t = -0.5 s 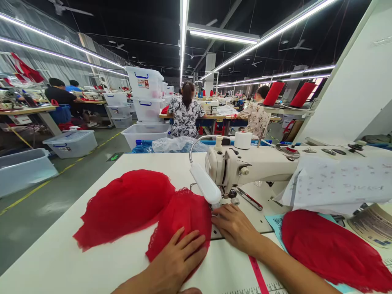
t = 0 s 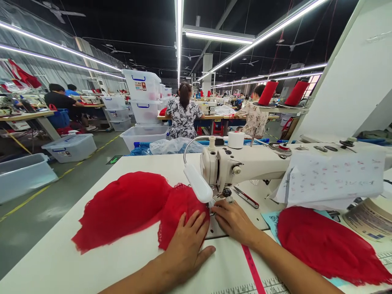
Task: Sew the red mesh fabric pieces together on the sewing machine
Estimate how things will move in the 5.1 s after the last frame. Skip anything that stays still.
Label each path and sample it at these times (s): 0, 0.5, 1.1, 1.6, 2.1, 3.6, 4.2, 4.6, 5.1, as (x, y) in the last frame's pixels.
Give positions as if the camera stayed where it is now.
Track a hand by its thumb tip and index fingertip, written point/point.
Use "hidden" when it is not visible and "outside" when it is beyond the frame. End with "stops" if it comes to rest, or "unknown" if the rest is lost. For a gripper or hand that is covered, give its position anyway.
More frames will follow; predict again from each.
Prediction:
red mesh fabric piece with lace edge: (181, 212) (181, 209) (186, 216) (185, 217) (185, 218) (189, 229) (191, 228) (184, 231) (168, 263)
left hand: (214, 249)/(211, 223) (212, 234)/(207, 212) (176, 251)/(189, 235) (170, 256)/(183, 236) (162, 245)/(170, 252) (178, 285)/(183, 256) (195, 230)/(196, 217) (208, 244)/(198, 208) (190, 291)/(190, 227)
right hand: (218, 214)/(210, 212) (220, 215)/(212, 215) (219, 216)/(212, 218) (218, 220)/(210, 222) (216, 228)/(209, 226) (221, 220)/(214, 222) (222, 221)/(216, 225) stops

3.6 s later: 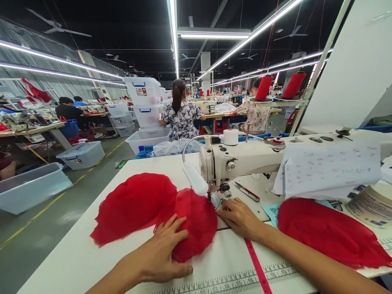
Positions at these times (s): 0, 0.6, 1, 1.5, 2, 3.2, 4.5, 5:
red mesh fabric piece with lace edge: (193, 223) (195, 222) (189, 226) (175, 254) (170, 271) (172, 271) (174, 273) (177, 274)
red and black thread snips: (247, 192) (247, 192) (247, 192) (247, 192) (247, 192) (242, 193) (207, 226) (207, 232)
left hand: (184, 271)/(188, 247) (198, 224)/(199, 212) (211, 236)/(201, 204) (196, 278)/(194, 221) (210, 280)/(204, 228) (183, 214)/(187, 218) (185, 222)/(185, 226) (185, 229)/(192, 229)
right hand: (223, 214)/(216, 216) (223, 214)/(218, 218) (224, 215)/(219, 219) (224, 215)/(220, 219) (225, 216)/(221, 219) (247, 194)/(245, 198) (205, 232)/(213, 237) (209, 241)/(215, 243)

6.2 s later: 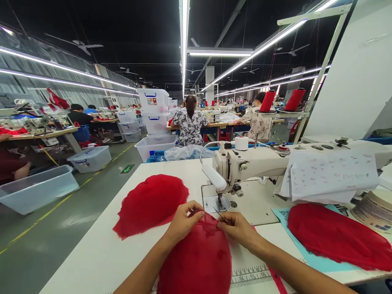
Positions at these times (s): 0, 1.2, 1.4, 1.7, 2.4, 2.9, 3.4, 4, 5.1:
red mesh fabric piece with lace edge: (196, 255) (199, 264) (199, 261) (199, 260) (198, 255) (197, 257) (197, 260) (197, 257) (199, 256)
red and black thread snips: (225, 218) (228, 224) (231, 220) (231, 214) (227, 218) (231, 214) (249, 213) (253, 212) (253, 212)
left hand: (205, 212)/(203, 217) (203, 203)/(202, 212) (203, 203)/(202, 212) (204, 204)/(202, 214) (200, 201)/(197, 211) stops
right hand: (214, 224)/(220, 232) (222, 230)/(230, 235) (224, 225)/(227, 230) (219, 215)/(219, 217) (218, 222)/(216, 227) (225, 216)/(230, 225) (240, 211)/(239, 210) (215, 210)/(211, 215) (220, 205)/(223, 210)

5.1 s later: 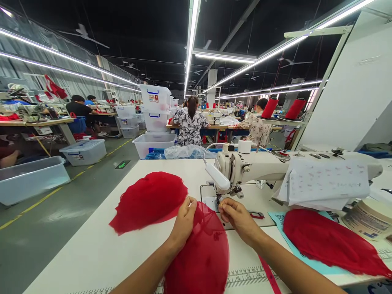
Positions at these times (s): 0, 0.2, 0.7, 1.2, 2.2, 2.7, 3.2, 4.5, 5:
red mesh fabric piece with lace edge: (198, 254) (199, 256) (198, 258) (199, 255) (201, 255) (191, 246) (180, 255) (205, 251) (204, 250)
left hand: (199, 199)/(196, 211) (202, 202)/(199, 213) (200, 204)/(200, 213) (198, 203)/(198, 212) (196, 202)/(196, 210) (182, 194)/(174, 201) (197, 209)/(186, 221) (215, 204)/(217, 211) (213, 205)/(213, 209)
right hand: (220, 205)/(223, 210) (224, 206)/(227, 212) (247, 217)/(246, 221) (213, 216)/(216, 222) (235, 217)/(234, 221) (251, 259)/(250, 261) (218, 234)/(214, 221) (229, 221)/(227, 226) (230, 221)/(226, 225)

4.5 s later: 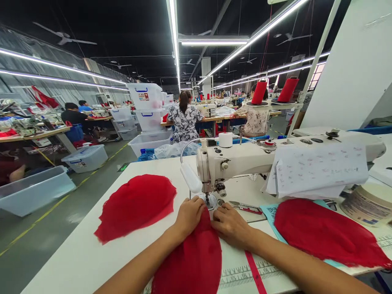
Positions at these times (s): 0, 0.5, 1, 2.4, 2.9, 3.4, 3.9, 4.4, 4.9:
red mesh fabric piece with lace edge: (190, 255) (190, 253) (190, 253) (182, 244) (181, 237) (180, 232) (182, 219) (183, 217) (184, 216)
left hand: (202, 204)/(205, 211) (202, 205)/(202, 208) (206, 226)/(210, 214) (205, 227)/(209, 221) (207, 252)/(214, 234) (205, 248)/(211, 229) (208, 226)/(210, 211) (201, 243)/(203, 226) (204, 246)/(205, 227)
right hand: (215, 222)/(214, 227) (218, 221)/(213, 225) (218, 219)/(215, 224) (218, 213)/(215, 217) (219, 216)/(211, 219) (216, 213)/(210, 217) (217, 209)/(212, 210) (220, 212)/(214, 214) (218, 214)/(211, 216)

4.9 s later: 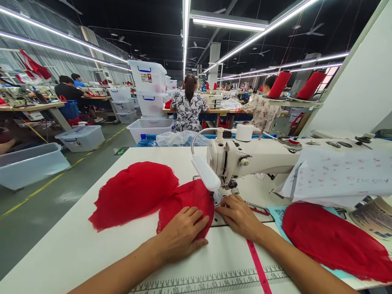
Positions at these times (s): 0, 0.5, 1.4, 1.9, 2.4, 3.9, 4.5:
red mesh fabric piece with lace edge: (186, 209) (186, 208) (185, 208) (186, 205) (186, 201) (190, 203) (188, 204)
left hand: (207, 242)/(209, 222) (209, 237)/(210, 226) (210, 240)/(213, 225) (213, 230)/(212, 215) (214, 227)/(214, 210) (204, 245)/(213, 227) (202, 245)/(210, 229)

